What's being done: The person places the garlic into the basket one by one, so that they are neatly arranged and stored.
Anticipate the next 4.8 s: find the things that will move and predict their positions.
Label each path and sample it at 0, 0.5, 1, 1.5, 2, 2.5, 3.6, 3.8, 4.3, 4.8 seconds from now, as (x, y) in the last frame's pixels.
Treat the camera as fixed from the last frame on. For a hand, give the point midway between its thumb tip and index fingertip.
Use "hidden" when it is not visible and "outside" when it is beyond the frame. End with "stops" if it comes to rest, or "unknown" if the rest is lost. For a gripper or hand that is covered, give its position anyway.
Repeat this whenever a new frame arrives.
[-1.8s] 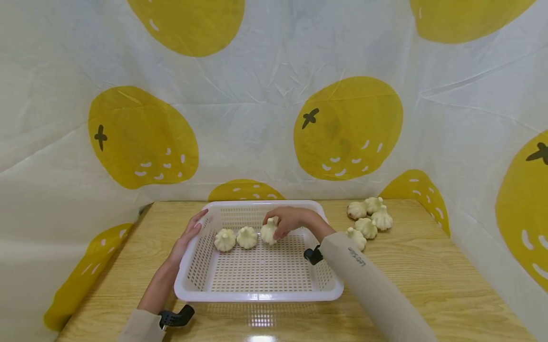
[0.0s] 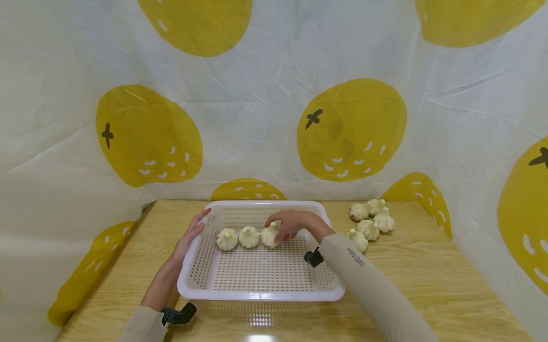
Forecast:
right hand: (274, 236) (275, 237) (274, 235) (274, 236) (273, 231) (272, 232) (273, 233) (274, 230) (280, 222) (285, 216)

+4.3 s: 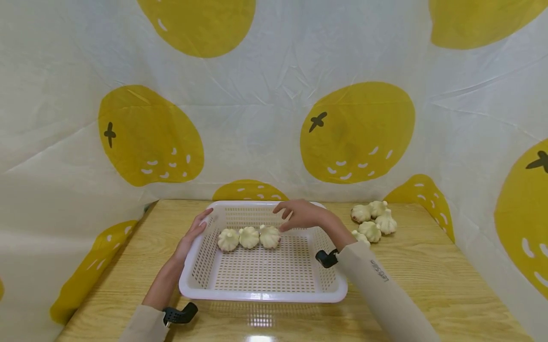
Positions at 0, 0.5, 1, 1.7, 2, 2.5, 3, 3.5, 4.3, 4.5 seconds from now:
right hand: (281, 223) (287, 217) (298, 210) (332, 205) (354, 204) (376, 205) (392, 207) (398, 211) (394, 217) (394, 218)

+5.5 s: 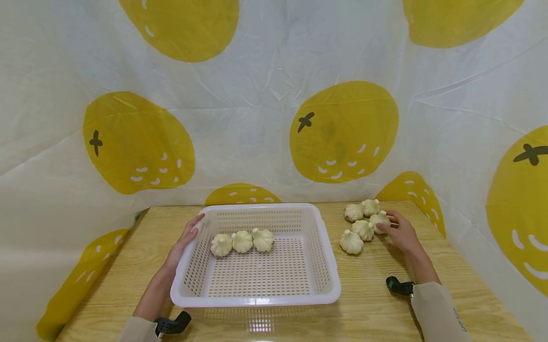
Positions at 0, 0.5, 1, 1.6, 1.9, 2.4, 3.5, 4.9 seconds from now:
white garlic bulb: (378, 222) (380, 220) (381, 216) (381, 213) (382, 210) (380, 206) (369, 203) (356, 206)
right hand: (387, 217) (388, 215) (389, 211) (389, 208) (390, 205) (387, 202) (377, 199) (361, 201)

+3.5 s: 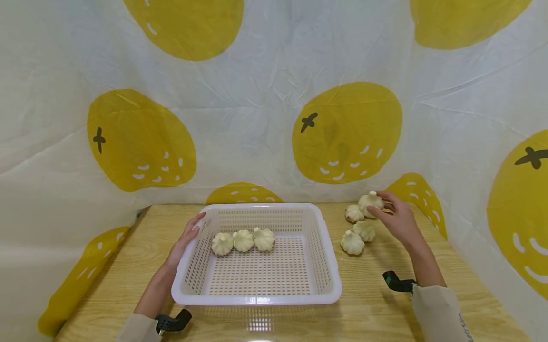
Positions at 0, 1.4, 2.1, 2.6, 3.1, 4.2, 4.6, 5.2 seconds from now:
white garlic bulb: (371, 204) (357, 207) (347, 208) (338, 208) (328, 209) (302, 208) (295, 211) (286, 218)
right hand: (378, 200) (363, 202) (352, 204) (343, 207) (332, 207) (304, 207) (295, 211) (285, 219)

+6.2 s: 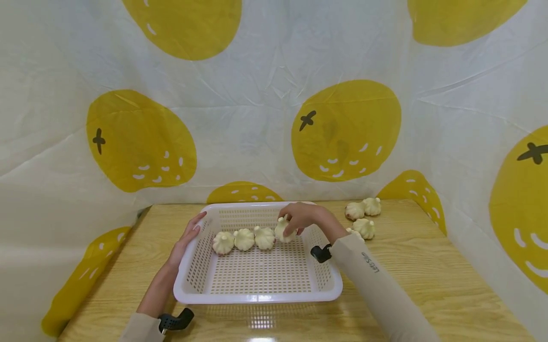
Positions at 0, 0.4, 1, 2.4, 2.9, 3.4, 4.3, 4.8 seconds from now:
right hand: (286, 229) (287, 233) (288, 235) (287, 236) (288, 235) (287, 235) (289, 227) (293, 218)

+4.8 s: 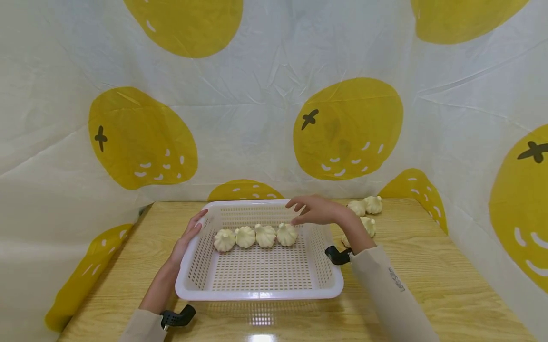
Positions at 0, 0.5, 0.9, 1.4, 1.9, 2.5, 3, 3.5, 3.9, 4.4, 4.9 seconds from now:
right hand: (294, 216) (313, 206) (337, 203) (351, 212) (355, 224) (355, 231) (352, 238) (351, 243) (350, 239) (352, 235) (355, 230)

